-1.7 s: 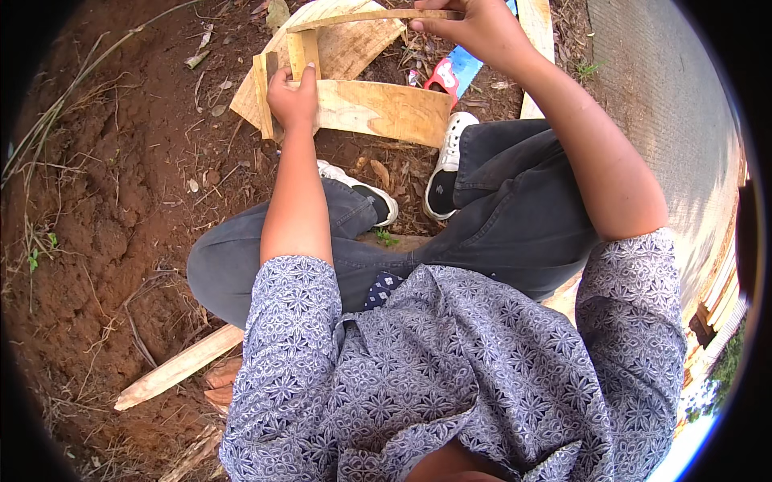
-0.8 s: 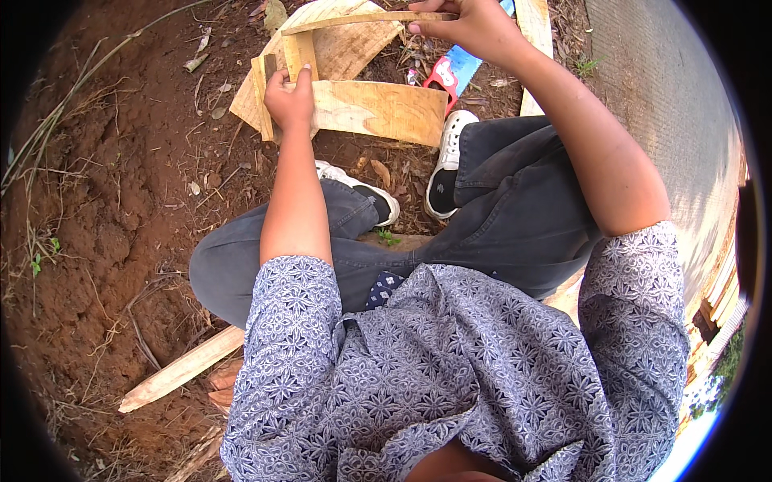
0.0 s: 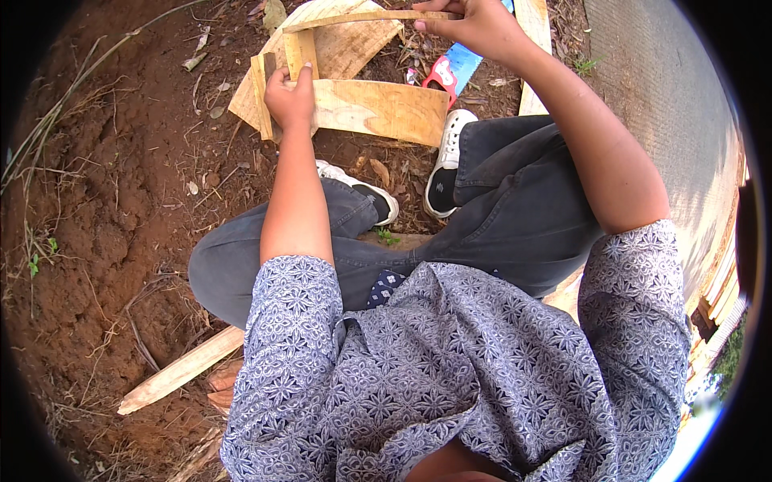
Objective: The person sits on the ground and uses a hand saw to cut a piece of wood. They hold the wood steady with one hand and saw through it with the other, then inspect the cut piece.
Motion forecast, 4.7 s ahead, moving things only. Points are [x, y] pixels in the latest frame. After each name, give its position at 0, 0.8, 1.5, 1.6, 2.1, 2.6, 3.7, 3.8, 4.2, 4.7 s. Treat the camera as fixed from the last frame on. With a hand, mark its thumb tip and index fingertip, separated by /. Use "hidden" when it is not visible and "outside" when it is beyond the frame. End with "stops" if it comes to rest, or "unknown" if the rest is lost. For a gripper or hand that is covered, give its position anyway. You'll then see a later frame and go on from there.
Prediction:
wide dark-faced plank: [372, 16] [372, 13] [517, 10] [556, 20] [567, 88] stops
short wood block with dark face: [302, 57] [303, 57] [309, 51] [310, 50] [308, 52] [314, 48] [300, 80] [301, 81] [301, 59] [408, 82]
left hand: [307, 66]/[299, 71] [307, 66]/[296, 71] [322, 60]/[304, 67] [322, 60]/[304, 65] [320, 61]/[290, 64] [328, 59]/[300, 61] [278, 56]/[294, 52] [272, 61]/[296, 53] [277, 42]/[285, 35] [307, 41]/[295, 36]
right hand: [420, 22]/[437, 14] [429, 1]/outside outside [613, 19]/[609, 20] [572, 139]/[569, 139] [454, 100]/[443, 90] [539, 187]/[538, 183] [541, 188]/[540, 184] [624, 126]/[623, 118] [375, 42]/[385, 54]

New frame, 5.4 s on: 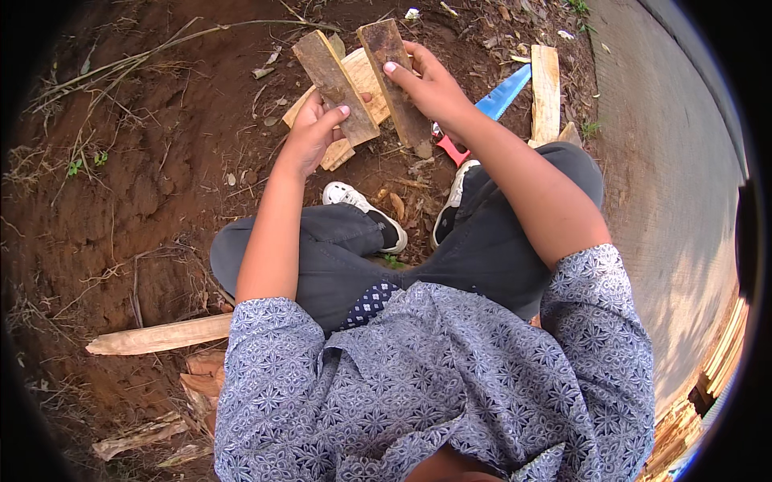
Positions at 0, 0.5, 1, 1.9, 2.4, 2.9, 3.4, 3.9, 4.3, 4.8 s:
short wood block with dark face: [396, 83] [392, 124] [374, 128] [377, 129] [377, 128] [378, 128] [378, 129] [380, 136] [349, 120] [325, 112]
short wood block with dark face: [337, 88] [357, 128] [345, 143] [346, 142] [346, 144] [347, 143] [347, 144] [353, 152] [328, 142] [305, 135]
left hand: [349, 106]/[347, 85] [369, 153]/[361, 113] [367, 145]/[356, 121] [369, 144]/[358, 120] [371, 143]/[358, 118] [370, 144]/[357, 118] [370, 143]/[356, 116] [375, 149]/[365, 129] [346, 131]/[340, 115] [317, 122]/[304, 108]
right hand: [385, 68]/[391, 49] [381, 114]/[386, 83] [361, 122]/[367, 87] [363, 123]/[370, 91] [362, 123]/[372, 97] [362, 123]/[373, 95] [361, 123]/[369, 95] [364, 128]/[367, 112] [357, 130]/[368, 120] [350, 147]/[361, 143]

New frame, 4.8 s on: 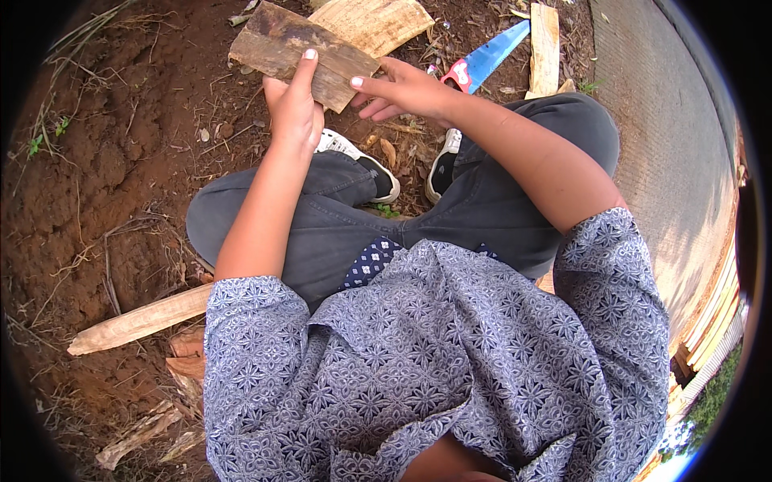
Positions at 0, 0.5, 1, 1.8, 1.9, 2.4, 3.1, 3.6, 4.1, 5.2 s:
short wood block with dark face: [320, 42] [318, 37] [324, 40] [409, 58] [401, 63] [392, 72] [392, 72] [393, 71] [393, 73] [387, 68]
short wood block with dark face: [296, 66] [298, 64] [301, 65] [353, 72] [360, 79] [357, 78] [357, 80] [358, 80] [358, 82] [354, 76]
left hand: [311, 52]/[294, 40] [318, 50]/[296, 32] [326, 54]/[303, 36] [383, 71]/[368, 51] [392, 80]/[378, 58] [387, 75]/[374, 57] [384, 74]/[371, 57] [385, 74]/[373, 56] [384, 75]/[372, 57] [386, 79]/[357, 45]
right hand: [350, 78]/[358, 79] [352, 66]/[351, 59] [354, 70]/[353, 61] outside/[388, 8] [383, 3]/[379, 11] [368, 18]/[375, 34] [365, 16]/[373, 37] [365, 15]/[370, 36] [368, 22]/[375, 40] [347, 39]/[356, 14]

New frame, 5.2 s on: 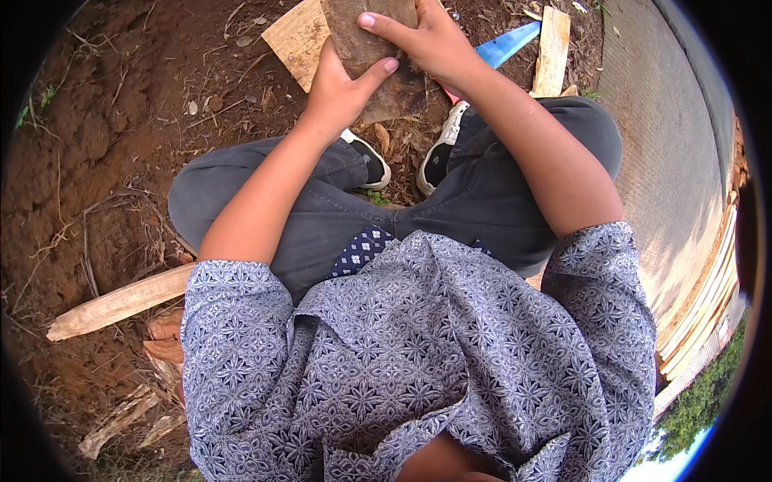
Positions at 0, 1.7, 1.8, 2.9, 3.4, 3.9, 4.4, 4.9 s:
short wood block with dark face: [398, 51] [389, 53] [389, 53] [392, 56] [440, 37] [381, 44] [378, 44] [365, 50]
short wood block with dark face: [361, 55] [353, 58] [352, 59] [357, 59] [227, 52] [196, 307] [183, 248] [189, 232]
left hand: [395, 62]/[368, 24] [383, 54]/[369, 34] [382, 54]/[368, 34] [385, 56]/[371, 38] [233, 13]/[222, 6] [203, 290]/[180, 296] [198, 243]/[171, 240] [154, 216]/[152, 213]
right hand: [361, 16]/outside [370, 24]/[381, 14] [370, 25]/[381, 14] [374, 35]/[387, 24] [431, 13]/[438, 12] [378, 25]/[384, 29] [374, 22]/[381, 23] [361, 29]/[369, 32]

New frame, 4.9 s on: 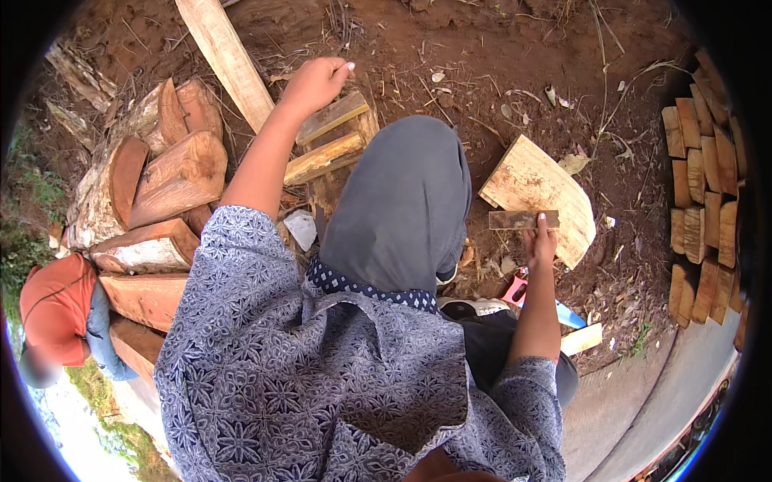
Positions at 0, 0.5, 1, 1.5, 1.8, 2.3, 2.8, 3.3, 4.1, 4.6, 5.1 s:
hand saw with blue blade and red handle: [557, 310] [557, 310] [557, 310] [548, 305] [547, 305] [548, 305] [566, 310] [616, 237] [419, 99] [408, 107] [408, 106]
short wood block with dark face: [523, 221] [525, 214] [532, 203] [533, 204] [532, 206] [544, 189] [372, 40] [352, 99] stops
left hand: [353, 77]/[349, 70] [498, 214]/[509, 186] [502, 207]/[522, 191] [507, 209]/[518, 193] [510, 209]/[520, 193] [526, 204]/[521, 187] [380, 69]/[353, 46] [350, 111]/[341, 91] [359, 107]/[339, 95] [360, 106]/[338, 95] [362, 103]/[347, 79]
right hand: [541, 214]/[538, 218] [541, 212]/[537, 215] [558, 232]/[553, 235] [502, 283]/[513, 288] [503, 279]/[518, 288] [516, 273]/[518, 288] [557, 278]/[548, 282] [620, 264]/[608, 263] [433, 154]/[447, 171] [422, 163]/[438, 179] [416, 164]/[434, 180]

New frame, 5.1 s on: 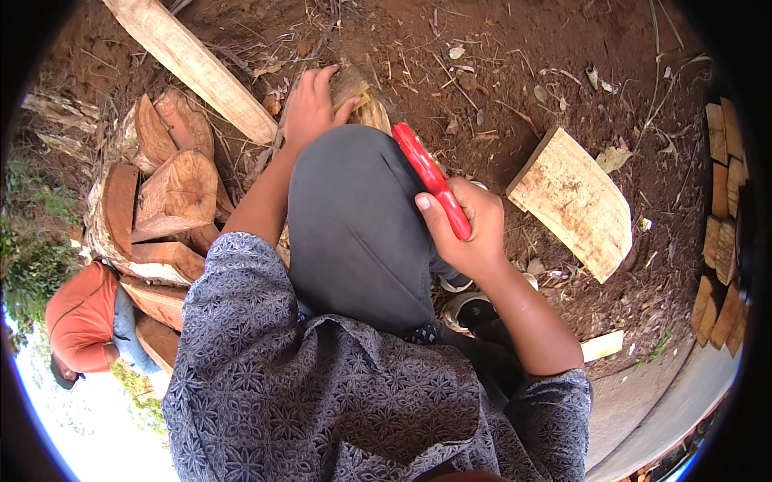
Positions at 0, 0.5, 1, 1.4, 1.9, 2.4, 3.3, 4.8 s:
hand saw with blue blade and red handle: [401, 133] [391, 123] [394, 122] [402, 134] [395, 123] [395, 117] [427, 146] [393, 94]
left hand: [357, 97]/[335, 69] [352, 101]/[342, 71] [354, 100]/[343, 70] [355, 99]/[344, 71] [353, 97]/[340, 68] [351, 96]/[329, 82] stops
right hand: [420, 198]/[444, 216] [415, 202]/[443, 216] [420, 204]/[446, 216] [432, 218]/[455, 233] [421, 195]/[446, 210] [425, 188]/[451, 207] [459, 219]/[481, 233] [425, 161]/[451, 177]

